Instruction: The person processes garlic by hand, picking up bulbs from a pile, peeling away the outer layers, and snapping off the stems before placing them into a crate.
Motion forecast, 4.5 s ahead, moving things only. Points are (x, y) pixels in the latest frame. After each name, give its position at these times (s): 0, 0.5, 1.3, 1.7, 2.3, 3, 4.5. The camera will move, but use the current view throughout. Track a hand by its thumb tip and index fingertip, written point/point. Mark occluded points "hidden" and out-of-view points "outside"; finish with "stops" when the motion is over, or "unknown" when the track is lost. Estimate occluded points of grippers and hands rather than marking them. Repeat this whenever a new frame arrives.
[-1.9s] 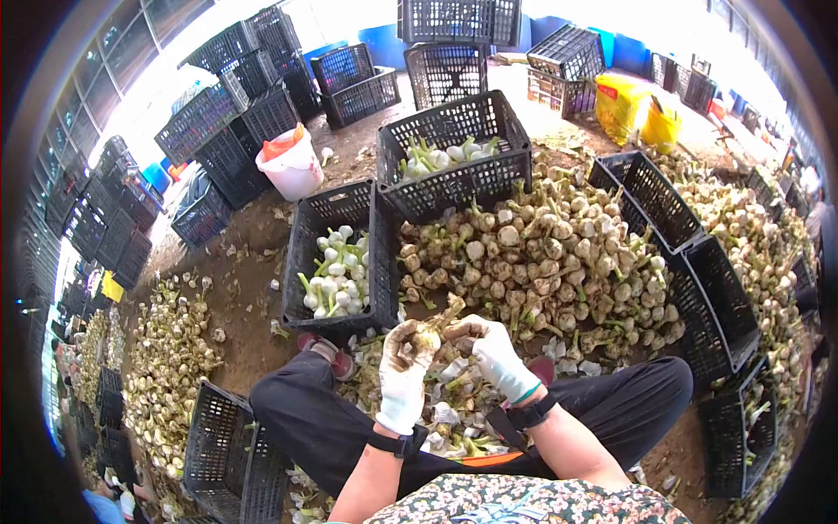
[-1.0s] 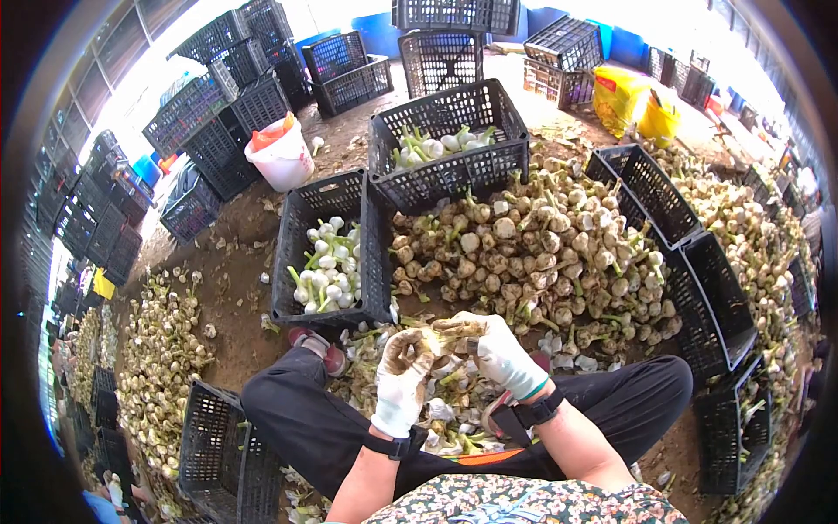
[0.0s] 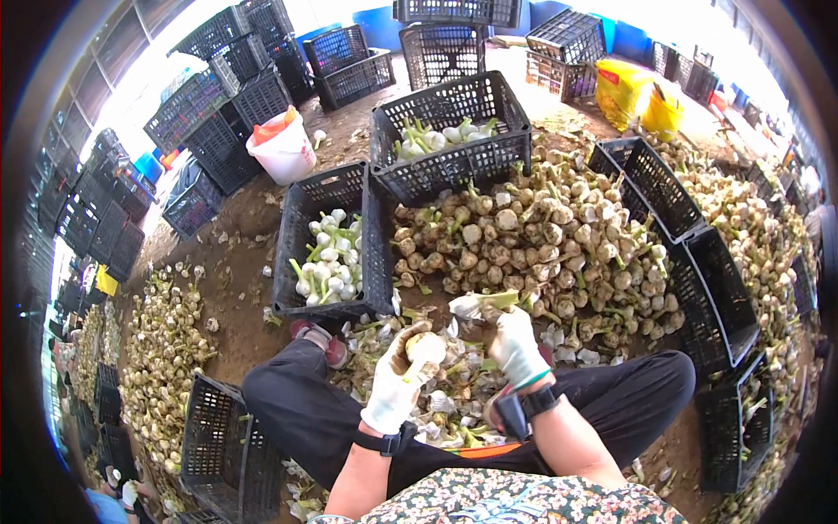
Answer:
garlic bulb with stem: (426, 348) (417, 359) (406, 343) (332, 257) hidden hidden hidden
garlic bulb with stem: hidden hidden hidden hidden (493, 311) (450, 325) (415, 356)
left hand: (437, 363)/(424, 324) (435, 374)/(420, 328) (376, 342)/(390, 316) (338, 301)/(359, 285) (485, 330)/(466, 302) (466, 345)/(440, 311) (436, 373)/(415, 323)
right hand: (484, 311)/(478, 298) (440, 359)/(437, 348) (473, 351)/(470, 348) (529, 305)/(538, 304) (517, 310)/(508, 303) (474, 323)/(463, 311) (445, 355)/(435, 341)

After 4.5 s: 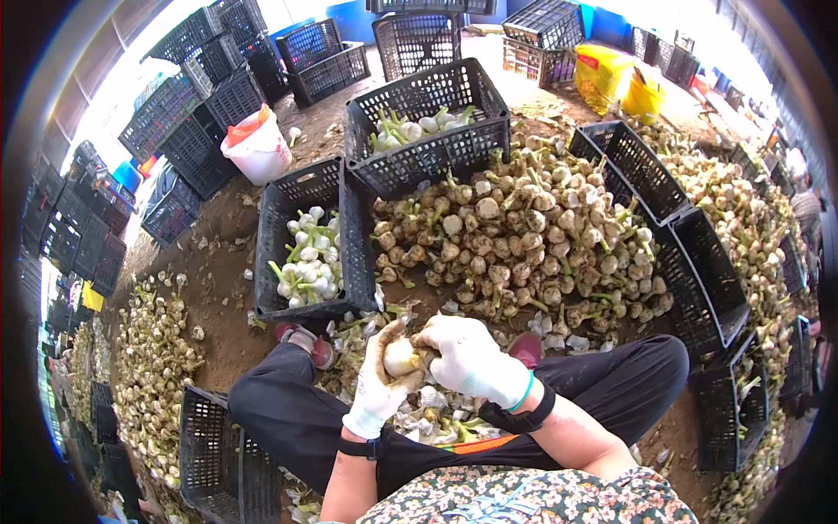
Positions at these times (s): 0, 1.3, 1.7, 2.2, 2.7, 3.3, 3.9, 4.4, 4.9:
garlic bulb with stem: (401, 356) (414, 327) (371, 306) hidden hidden hidden hidden hidden hidden
garlic bulb with stem: hidden hidden (469, 322) (442, 313) (412, 324) (424, 337) (490, 362) (558, 368) (514, 392)
left hand: (423, 372)/(398, 321) (395, 329)/(399, 314) (343, 315)/(359, 303) (404, 328)/(392, 305) (422, 345)/(405, 314) (420, 350)/(405, 325) (506, 367)/(486, 331) (529, 414)/(516, 339) (521, 411)/(525, 334)
right hand: (431, 353)/(419, 339) (437, 320)/(438, 316) (458, 363)/(456, 357) (451, 318)/(444, 315) (417, 316)/(413, 307) (444, 342)/(435, 326) (522, 374)/(516, 354) (568, 356)/(564, 348) (544, 405)/(546, 377)

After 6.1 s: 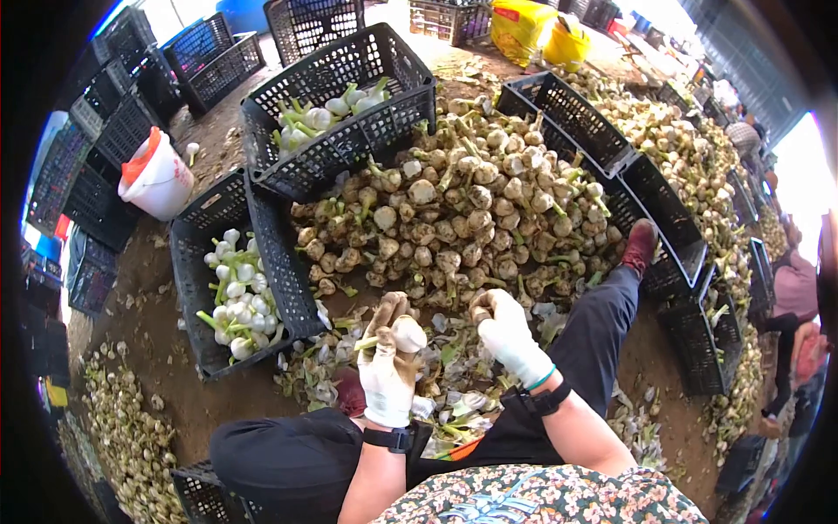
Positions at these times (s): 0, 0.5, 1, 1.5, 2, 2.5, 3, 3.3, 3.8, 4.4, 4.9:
garlic bulb with stem: (407, 335) (437, 321) (435, 324) (416, 319) (395, 318) (240, 348) stops
garlic bulb with stem: hidden hidden hidden hidden hidden (444, 258) (417, 320) (411, 340) (415, 341) (419, 359) (409, 369)
left hand: (385, 333)/(389, 306) (434, 322)/(430, 300) (434, 345)/(433, 317) (413, 338)/(414, 309) (382, 329)/(387, 306) (358, 309)/(348, 286) (435, 337)/(404, 302) (429, 354)/(407, 326) (402, 349)/(402, 314) (434, 369)/(416, 332) (431, 384)/(395, 340)
right hand: (473, 310)/(477, 303) (464, 321)/(466, 317) (463, 346)/(460, 320) (467, 321)/(463, 311) (451, 334)/(443, 325) (448, 261)/(439, 250) (432, 307)/(424, 298) (431, 334)/(419, 315) (444, 342)/(437, 324) (459, 334)/(457, 322) (439, 374)/(439, 355)

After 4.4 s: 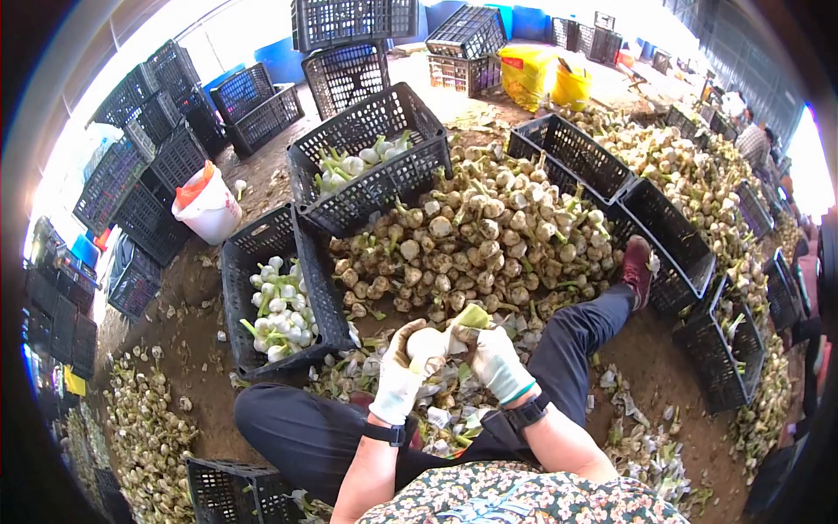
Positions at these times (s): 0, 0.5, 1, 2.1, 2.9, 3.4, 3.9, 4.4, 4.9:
garlic bulb with stem: (426, 346) (415, 351) (391, 340) hidden hidden hidden hidden hidden hidden
garlic bulb with stem: hidden hidden hidden hidden (419, 327) (417, 326) (424, 348) (411, 359) (407, 334)
left hand: (436, 352)/(423, 322) (433, 366)/(406, 327) (357, 341)/(369, 322) (404, 313)/(400, 310) (437, 343)/(411, 310) (425, 338)/(401, 308) (433, 366)/(420, 324) (437, 372)/(409, 326) (419, 355)/(393, 323)
right hand: (460, 328)/(458, 319) (439, 355)/(441, 341) (465, 341)/(471, 337) (439, 263)/(440, 253) (435, 323)/(425, 310) (447, 334)/(435, 323) (458, 311)/(450, 307) (434, 355)/(426, 336) (428, 346)/(428, 333)

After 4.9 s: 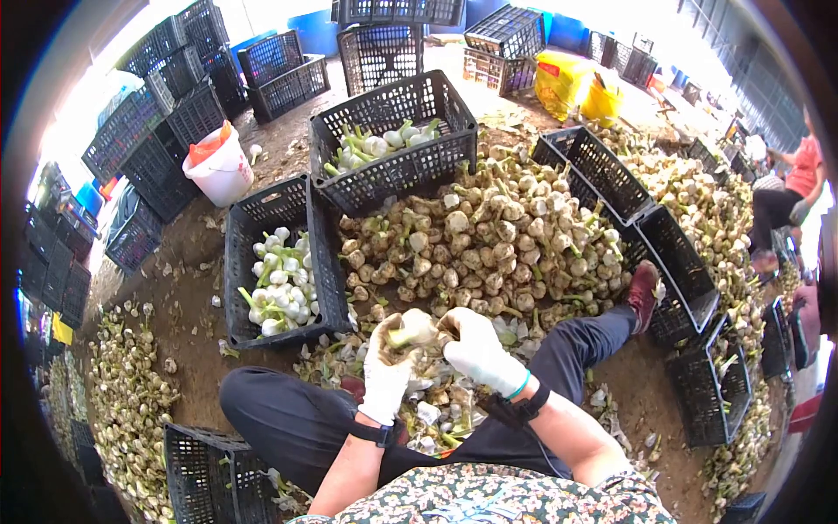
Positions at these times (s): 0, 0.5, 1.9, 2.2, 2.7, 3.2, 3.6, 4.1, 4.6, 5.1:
garlic bulb with stem: (416, 327) (388, 329) (392, 304) (305, 248) hidden hidden hidden hidden hidden hidden
garlic bulb with stem: hidden hidden hidden hidden (457, 313) (460, 329) (461, 334) stops
left hand: (426, 351)/(403, 315) (365, 326)/(379, 313) (369, 296)/(386, 286) (329, 269)/(351, 254) (463, 331)/(456, 300) (466, 350)/(458, 315) (466, 339)/(463, 311) (475, 347)/(468, 314) (470, 342)/(463, 315) (475, 349)/(460, 310)
right hand: (437, 343)/(438, 330) (464, 349)/(462, 340) (470, 326)/(476, 315) (494, 312)/(498, 306) (468, 312)/(467, 306) (465, 329)/(466, 316) (495, 353)/(487, 325) (480, 343)/(479, 328) (489, 339)/(485, 324) (481, 338)/(478, 327)

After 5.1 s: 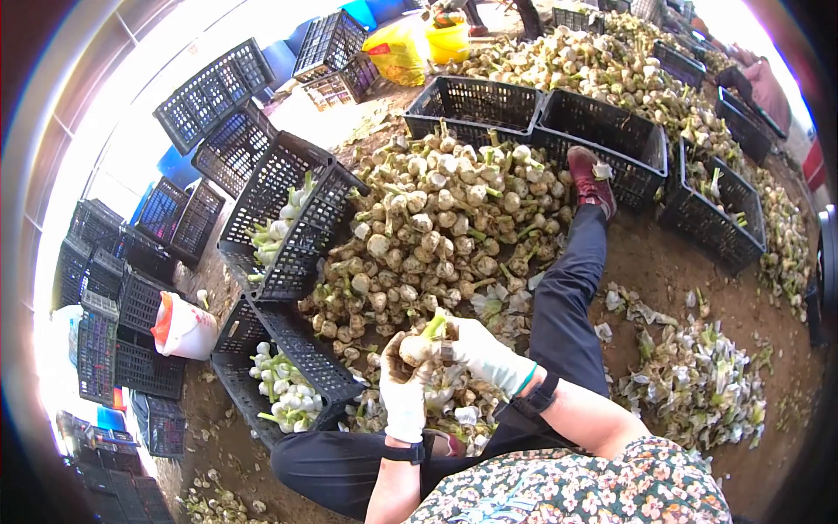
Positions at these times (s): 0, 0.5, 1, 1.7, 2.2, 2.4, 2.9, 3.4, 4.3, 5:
garlic bulb with stem: (415, 350) (419, 353) (422, 356) (440, 353) (429, 359) (431, 367) (428, 378) (413, 369) (405, 374) (412, 371)
left hand: (432, 359)/(402, 333) (441, 357)/(407, 338) (447, 365)/(406, 340) (445, 358)/(430, 336) (448, 366)/(425, 344) (441, 376)/(424, 346) (444, 389)/(423, 348) (413, 371)/(401, 360) (412, 381)/(401, 366) (398, 377)/(399, 359)
right hand: (425, 350)/(422, 339) (427, 350)/(419, 337) (430, 355)/(417, 338) (468, 346)/(449, 331) (463, 354)/(446, 343) (459, 325)/(454, 320) (442, 373)/(441, 363) (436, 374)/(435, 360) (431, 375)/(419, 361) (456, 335)/(455, 328)

